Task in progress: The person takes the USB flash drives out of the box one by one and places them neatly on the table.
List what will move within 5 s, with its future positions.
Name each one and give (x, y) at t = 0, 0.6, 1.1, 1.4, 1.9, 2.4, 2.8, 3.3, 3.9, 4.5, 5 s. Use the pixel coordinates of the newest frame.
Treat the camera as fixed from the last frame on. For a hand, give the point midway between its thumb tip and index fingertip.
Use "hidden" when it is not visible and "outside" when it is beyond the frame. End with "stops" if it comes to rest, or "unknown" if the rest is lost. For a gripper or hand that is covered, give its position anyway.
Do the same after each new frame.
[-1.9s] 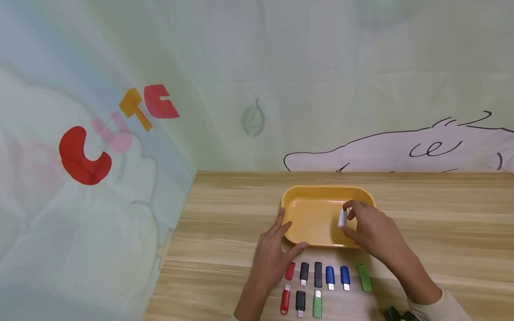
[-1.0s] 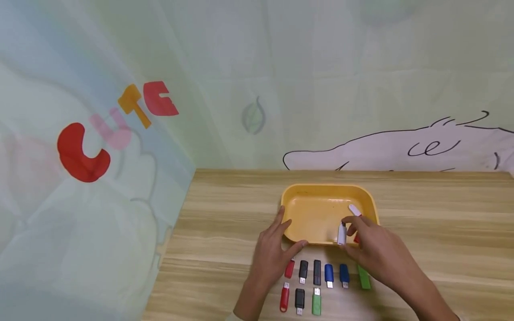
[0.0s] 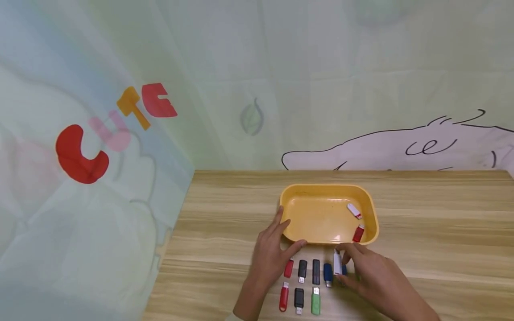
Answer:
white USB flash drive: (337, 262) (334, 277) (332, 288) (333, 293) (332, 300) (331, 303) stops
right hand: (325, 265) (322, 277) (319, 288) (319, 293) (317, 302) (315, 306) (315, 306) (315, 307) (314, 307) (316, 303) (321, 292)

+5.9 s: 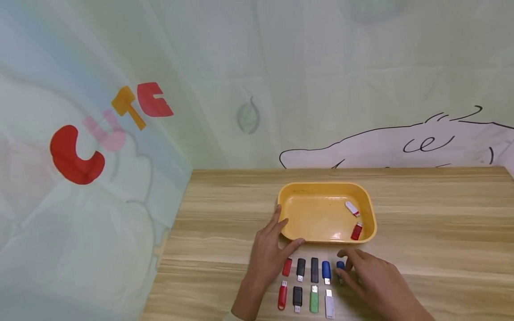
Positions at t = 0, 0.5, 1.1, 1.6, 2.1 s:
right hand: (325, 264) (329, 248) (332, 233) (336, 222) (338, 217)

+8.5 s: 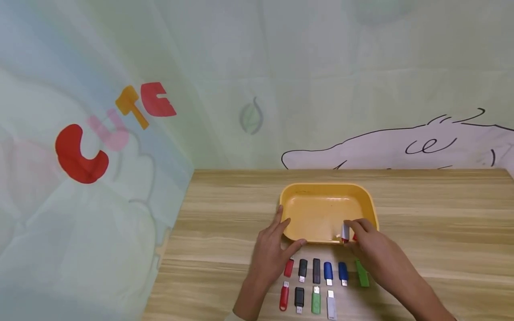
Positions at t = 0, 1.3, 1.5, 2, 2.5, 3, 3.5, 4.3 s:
white and red USB flash drive: (345, 233) (345, 254) (346, 257) (348, 266) (347, 274) (346, 282) (348, 289) (346, 299)
right hand: (334, 233) (334, 255) (334, 258) (333, 268) (333, 274) (332, 285) (333, 291) (332, 299)

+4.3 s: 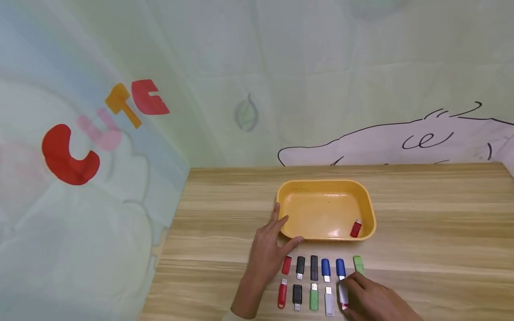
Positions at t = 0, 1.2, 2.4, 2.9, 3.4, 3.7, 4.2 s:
right hand: (329, 296) (329, 300) (327, 299) (325, 296) (327, 290) (330, 284) (336, 261)

